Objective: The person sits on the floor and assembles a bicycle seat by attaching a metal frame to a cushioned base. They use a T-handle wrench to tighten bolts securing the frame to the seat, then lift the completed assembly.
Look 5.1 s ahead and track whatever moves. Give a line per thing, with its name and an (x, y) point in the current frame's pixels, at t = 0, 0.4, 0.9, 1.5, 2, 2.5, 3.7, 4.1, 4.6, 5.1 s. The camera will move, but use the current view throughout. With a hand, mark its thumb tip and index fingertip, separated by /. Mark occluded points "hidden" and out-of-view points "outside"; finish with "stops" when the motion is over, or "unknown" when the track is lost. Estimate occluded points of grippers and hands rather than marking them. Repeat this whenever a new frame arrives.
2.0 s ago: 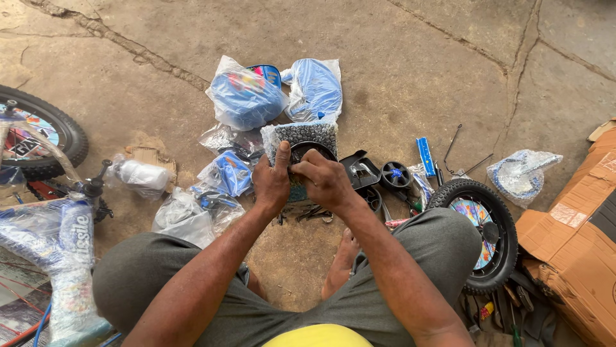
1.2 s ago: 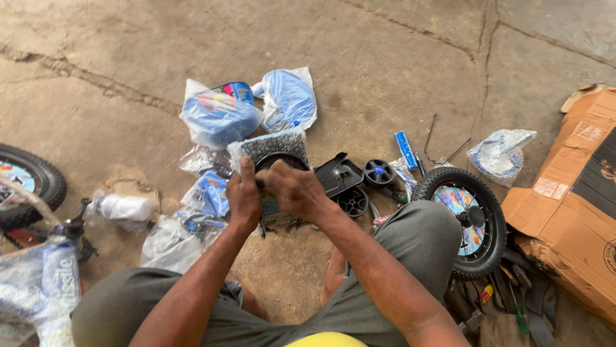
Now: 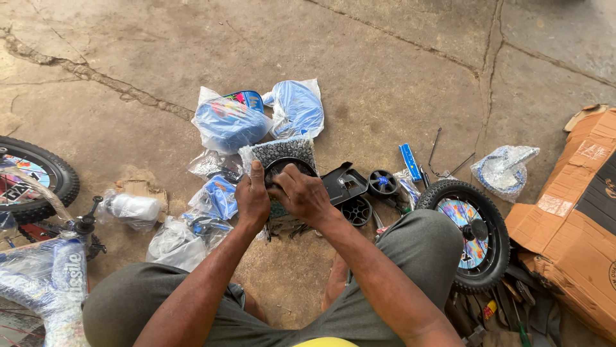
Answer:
bubble-wrapped seat with black metal frame: (283, 169) (285, 171) (289, 170) (292, 182) (290, 177) (294, 174) (294, 173) (293, 173) (292, 172) (298, 172)
left hand: (254, 165)/(265, 189) (259, 165)/(269, 189) (263, 163)/(270, 190) (266, 161)/(263, 171) (290, 182)/(273, 182) (299, 192)/(278, 177) (297, 193)/(282, 180) (297, 196)/(284, 180) (296, 194)/(288, 179) (300, 193)/(291, 179)
right hand: (274, 187)/(282, 186) (276, 189)/(277, 184) (276, 189)/(287, 184) (372, 145)/(370, 140) (326, 165)/(321, 159) (316, 174)/(318, 166) (314, 174)/(315, 168) (315, 172)/(318, 168) (311, 168)/(322, 173) (314, 166)/(323, 166)

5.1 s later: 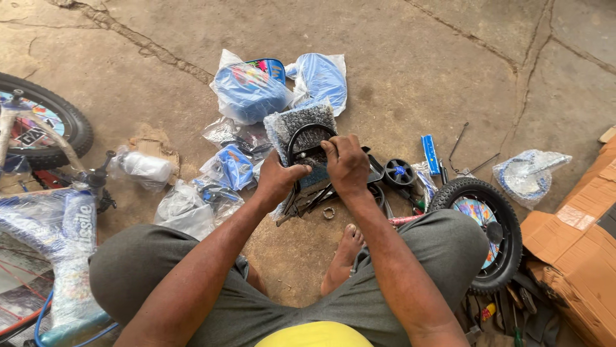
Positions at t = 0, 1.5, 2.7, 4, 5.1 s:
bubble-wrapped seat with black metal frame: (306, 147) (301, 145) (300, 145) (296, 143) (478, 114)
left hand: (307, 169)/(299, 153) (304, 169)/(291, 152) (303, 170)/(291, 157) (299, 171)/(289, 156) (428, 147)/(444, 122)
right hand: (323, 142)/(332, 142) (323, 146)/(325, 138) (323, 145)/(328, 144) (317, 141)/(324, 143) (485, 184)/(503, 178)

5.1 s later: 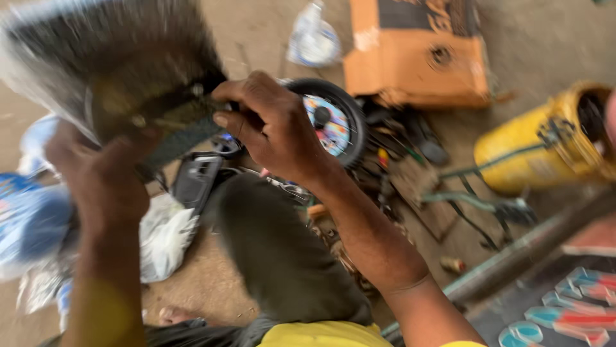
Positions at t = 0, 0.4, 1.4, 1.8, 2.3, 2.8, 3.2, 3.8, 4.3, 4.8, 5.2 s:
bubble-wrapped seat with black metal frame: (135, 77) (320, 111) (243, 155) (242, 156) (230, 148) (217, 144) (220, 145) (223, 139) (256, 144) (265, 150) (252, 138)
small bicycle wheel with colorful disc: (322, 123) (322, 123) (322, 123) (304, 112) (261, 74) stops
clear plastic bag with white and red bike parts: hidden hidden hidden (293, 167) (298, 130) (280, 114) stops
left hand: (142, 144)/(132, 105) (314, 140)/(302, 115) (237, 168)/(225, 167) (233, 173)/(219, 169) (224, 168)/(210, 166) (216, 163)/(202, 159) (220, 165)/(210, 155) (223, 155)/(209, 151) (250, 160)/(233, 149) (256, 160)/(243, 155) (246, 155)/(217, 140)
right hand: (221, 119)/(223, 101) (361, 137)/(377, 109) (318, 187)/(314, 191) (324, 129)/(310, 130) (303, 153)/(318, 144) (247, 125)/(238, 133) (274, 124)/(264, 119) (280, 239)/(266, 230) (286, 230)/(286, 214) (369, 205)/(369, 197) (369, 215)/(376, 211)

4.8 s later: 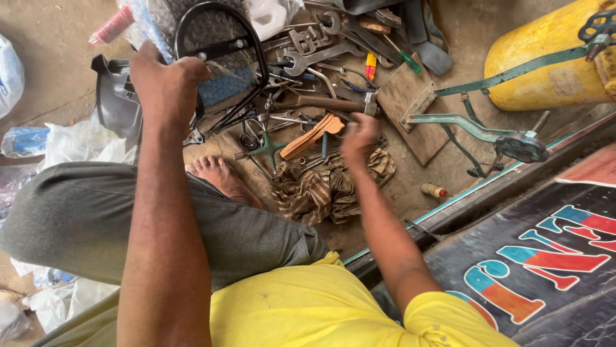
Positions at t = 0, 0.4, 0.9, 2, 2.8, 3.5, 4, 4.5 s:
bubble-wrapped seat with black metal frame: (210, 50) (190, 32) (155, 11) outside outside outside (20, 150) outside
three-way metal socket wrench: (360, 131) (363, 127) (369, 112) outside outside hidden hidden hidden
left hand: (198, 66)/(180, 59) (185, 58)/(138, 36) (162, 44)/(140, 35) (3, 182)/outside outside (16, 176)/outside (32, 166)/(10, 159) (28, 168)/outside
right hand: (355, 120)/(355, 111) (356, 130)/(364, 125) (357, 118)/(361, 116) outside outside outside outside outside

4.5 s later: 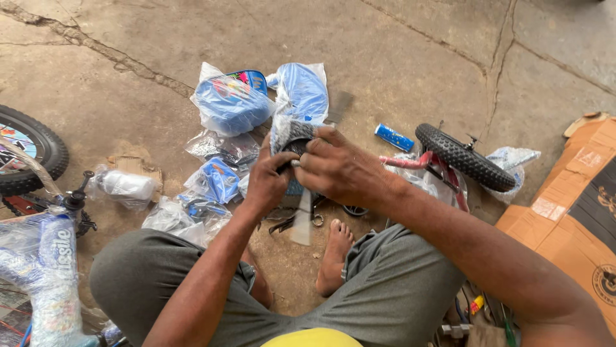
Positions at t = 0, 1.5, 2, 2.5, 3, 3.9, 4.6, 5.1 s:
three-way metal socket wrench: (313, 173) (314, 183) (297, 194) (305, 175) (317, 179) (327, 186) (311, 175) (324, 175)
left hand: (297, 169)/(299, 156) (293, 179)/(289, 167) (294, 173)/(288, 170) (291, 178)/(289, 168) (296, 176)/(291, 167) (301, 180)/(298, 170) (291, 177)/(289, 168) (298, 177)/(289, 167)
right hand: (308, 175)/(299, 170) (320, 179)/(323, 172) (301, 192)/(309, 179) (317, 183)/(317, 174) (294, 180)/(324, 191) (315, 187)/(321, 179) (328, 170)/(315, 167) (289, 165)/(304, 183)

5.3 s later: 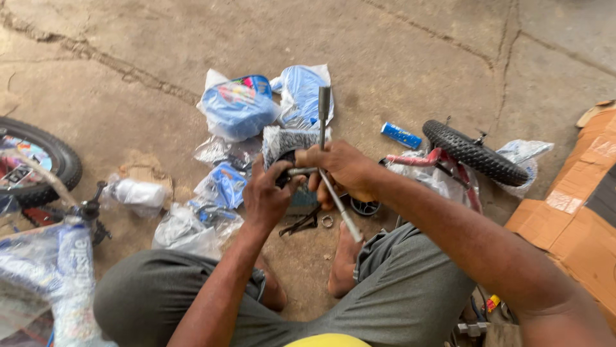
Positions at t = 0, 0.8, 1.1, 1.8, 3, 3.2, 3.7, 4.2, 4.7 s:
bubble-wrapped seat with black metal frame: (294, 159) (300, 162) (297, 160) (294, 161) (305, 164) (306, 163) (313, 163) (304, 173) (305, 173)
three-way metal socket wrench: (321, 169) (330, 182) (329, 181) (312, 159) (337, 182) (332, 185) (319, 174) (376, 163) (346, 145)
left hand: (303, 180)/(289, 168) (301, 177)/(291, 164) (301, 176)/(296, 167) (299, 174)/(291, 165) (309, 184)/(299, 169) (311, 183)/(299, 169) (310, 183)/(307, 171) (303, 177)/(293, 165) (305, 184)/(301, 147)
right hand: (302, 153)/(300, 168) (337, 191)/(335, 186) (325, 195)/(334, 187) (302, 164)/(305, 151) (339, 195)/(333, 187) (327, 198)/(326, 189) (309, 191)/(318, 187) (358, 154)/(352, 151) (325, 140)/(319, 138)

